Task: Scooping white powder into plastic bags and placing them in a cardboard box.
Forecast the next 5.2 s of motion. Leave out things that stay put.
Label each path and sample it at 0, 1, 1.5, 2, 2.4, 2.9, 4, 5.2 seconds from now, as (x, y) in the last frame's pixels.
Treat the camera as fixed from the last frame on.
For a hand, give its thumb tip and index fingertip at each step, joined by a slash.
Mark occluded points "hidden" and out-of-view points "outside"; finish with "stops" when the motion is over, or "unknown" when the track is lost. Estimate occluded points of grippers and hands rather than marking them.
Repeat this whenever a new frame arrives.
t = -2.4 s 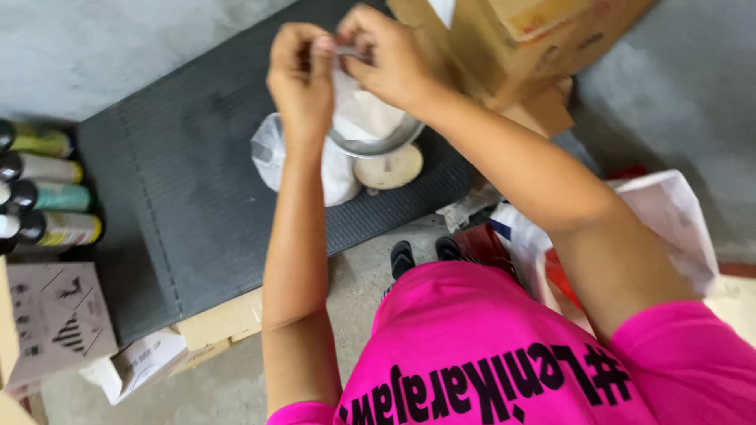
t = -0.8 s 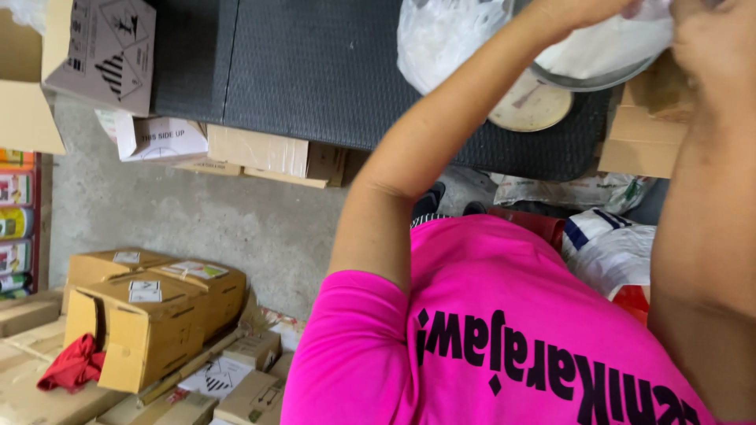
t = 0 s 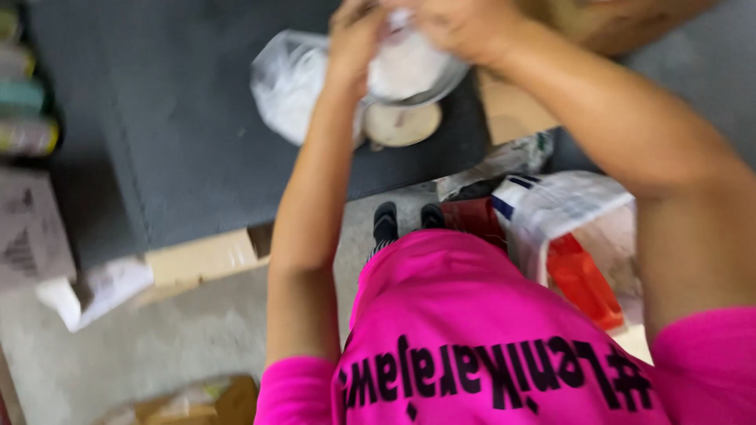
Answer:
small plastic bag of white powder: (405, 61) (435, 49) (430, 53) (412, 51) (407, 52) (406, 59) (410, 61) (413, 63)
left hand: (387, 9)/(390, 13) (429, 73)/(419, 1) (414, 82)/(421, 36) (391, 35)/(371, 29) (391, 16)/(377, 26) (389, 17)/(386, 16) (404, 32)/(399, 31) (401, 28)/(402, 31)
right hand: (415, 25)/(399, 14) (455, 82)/(455, 22) (437, 86)/(428, 46) (432, 77)/(427, 58) (427, 69)/(422, 63) (403, 24)/(410, 17) (411, 47)/(422, 36) (418, 40)/(416, 28)

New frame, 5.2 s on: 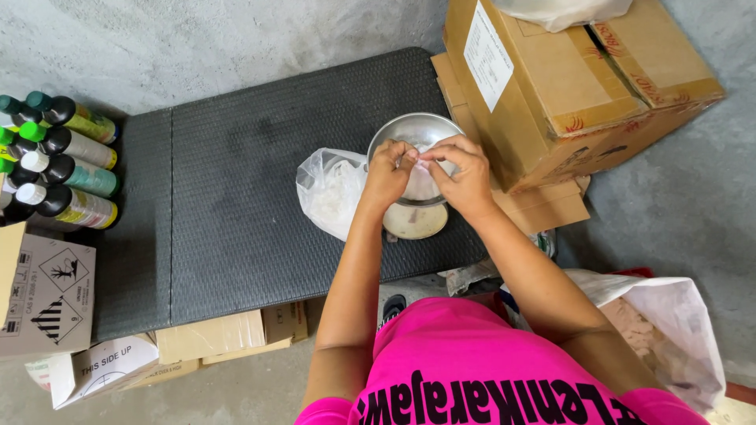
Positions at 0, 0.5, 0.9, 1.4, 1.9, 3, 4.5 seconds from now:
small plastic bag of white powder: (422, 177) (421, 168) (418, 159) (333, 220) (171, 371) outside (8, 297)
left hand: (414, 153)/(415, 154) (416, 175)/(407, 148) (400, 161)/(395, 152) (306, 238)/(296, 231) (128, 415)/(116, 413) outside outside
right hand: (425, 163)/(424, 155) (438, 182)/(440, 152) (442, 156)/(440, 148) (352, 210)/(349, 204) (176, 357)/(167, 355) outside (18, 310)/(10, 309)

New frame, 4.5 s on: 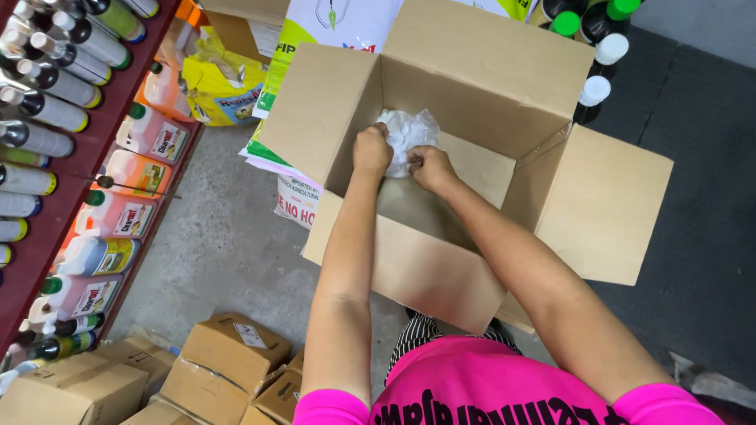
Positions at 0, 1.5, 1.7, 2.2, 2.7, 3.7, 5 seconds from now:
small plastic bag of white powder: (404, 144) (426, 159) stops
left hand: (382, 140)/(387, 134) outside outside outside outside outside (734, 391)/(738, 378)
right hand: (414, 165)/(407, 159) outside outside outside outside outside outside

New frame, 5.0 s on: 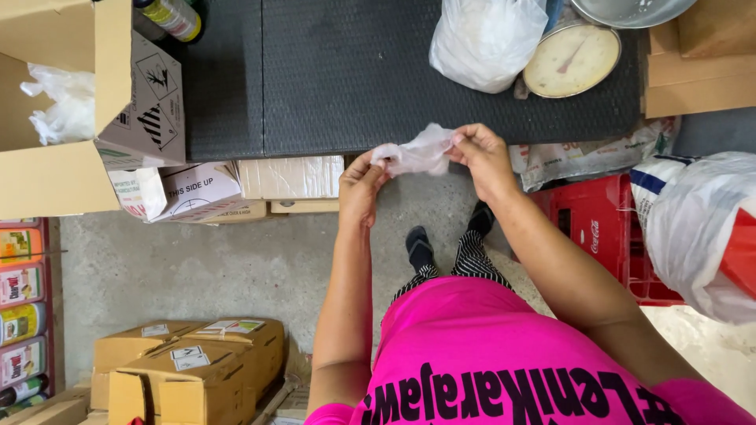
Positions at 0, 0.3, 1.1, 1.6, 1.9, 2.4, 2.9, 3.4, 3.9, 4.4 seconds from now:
thin translucent plastic bag: (416, 152) (425, 157) (399, 178) (441, 152) (455, 130) outside outside outside outside outside
left hand: (382, 163)/(384, 149) (384, 171)/(372, 140) (372, 157)/(378, 150) (399, 175)/(396, 171) (392, 119)/(394, 113) outside outside outside (557, 9)/outside (553, 1)/outside
right hand: (454, 137)/(453, 137) (457, 129)/(456, 127) (425, 170)/(429, 141) (480, 128)/(459, 126) (521, 113)/(507, 98) outside outside outside outside (581, 42)/outside

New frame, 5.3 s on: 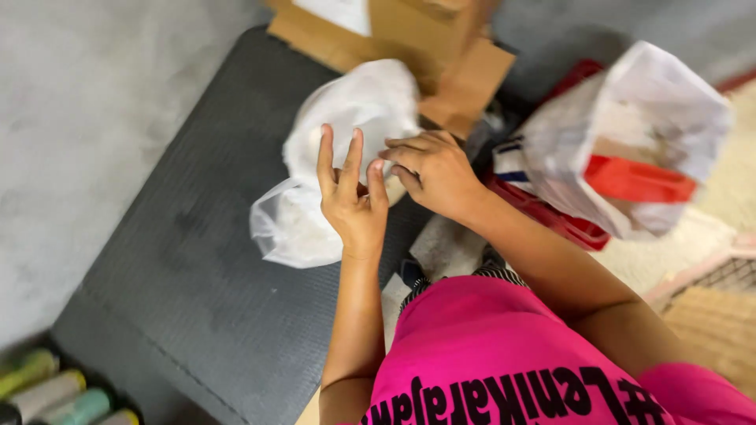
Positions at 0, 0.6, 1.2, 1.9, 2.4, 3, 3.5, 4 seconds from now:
thin translucent plastic bag: (354, 120) (339, 115) stops
red plastic scoop: (638, 181) (641, 174) (647, 114) (620, 133) (602, 151) (618, 150) (671, 124) (465, 134)
left hand: (377, 160)/(360, 133) (636, 172)/(645, 143) (605, 173)/(622, 148) (606, 169)/(618, 139) (609, 168)/(621, 139) (616, 162)/(634, 131) (603, 144)/(606, 107) (402, 174)/(379, 148)
right hand: (400, 172)/(389, 157) (670, 179)/(675, 149) (682, 124)/(681, 122) (654, 146)/(656, 133) (640, 167)/(636, 155) (662, 163)/(669, 155) (748, 138)/outside (525, 141)/(532, 121)

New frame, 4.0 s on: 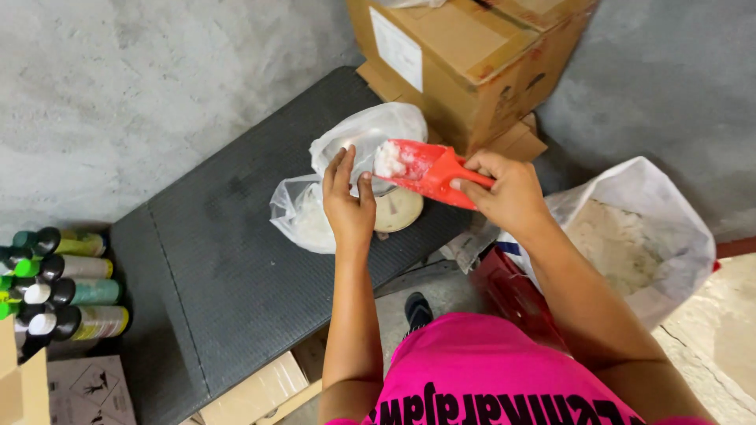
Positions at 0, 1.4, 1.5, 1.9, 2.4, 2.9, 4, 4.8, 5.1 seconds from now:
red plastic scoop: (428, 171) (335, 140) (341, 141) (452, 157) (642, 217) (626, 275) (597, 264) (617, 247) (542, 212)
left hand: (365, 175)/(353, 149) (322, 167)/(304, 138) (325, 165)/(307, 135) (402, 174)/(393, 143) (510, 237)/(516, 209) (538, 282)/(550, 253) (543, 282)/(546, 254) (537, 237)/(526, 202) (470, 208)/(455, 179)
right hand: (457, 184)/(468, 173) (383, 158)/(386, 147) (391, 160)/(398, 149) (484, 178)/(498, 172) (649, 244)/(669, 244) (631, 278)/(623, 267) (595, 277)/(603, 265) (627, 265)/(639, 257) (553, 224)/(565, 214)

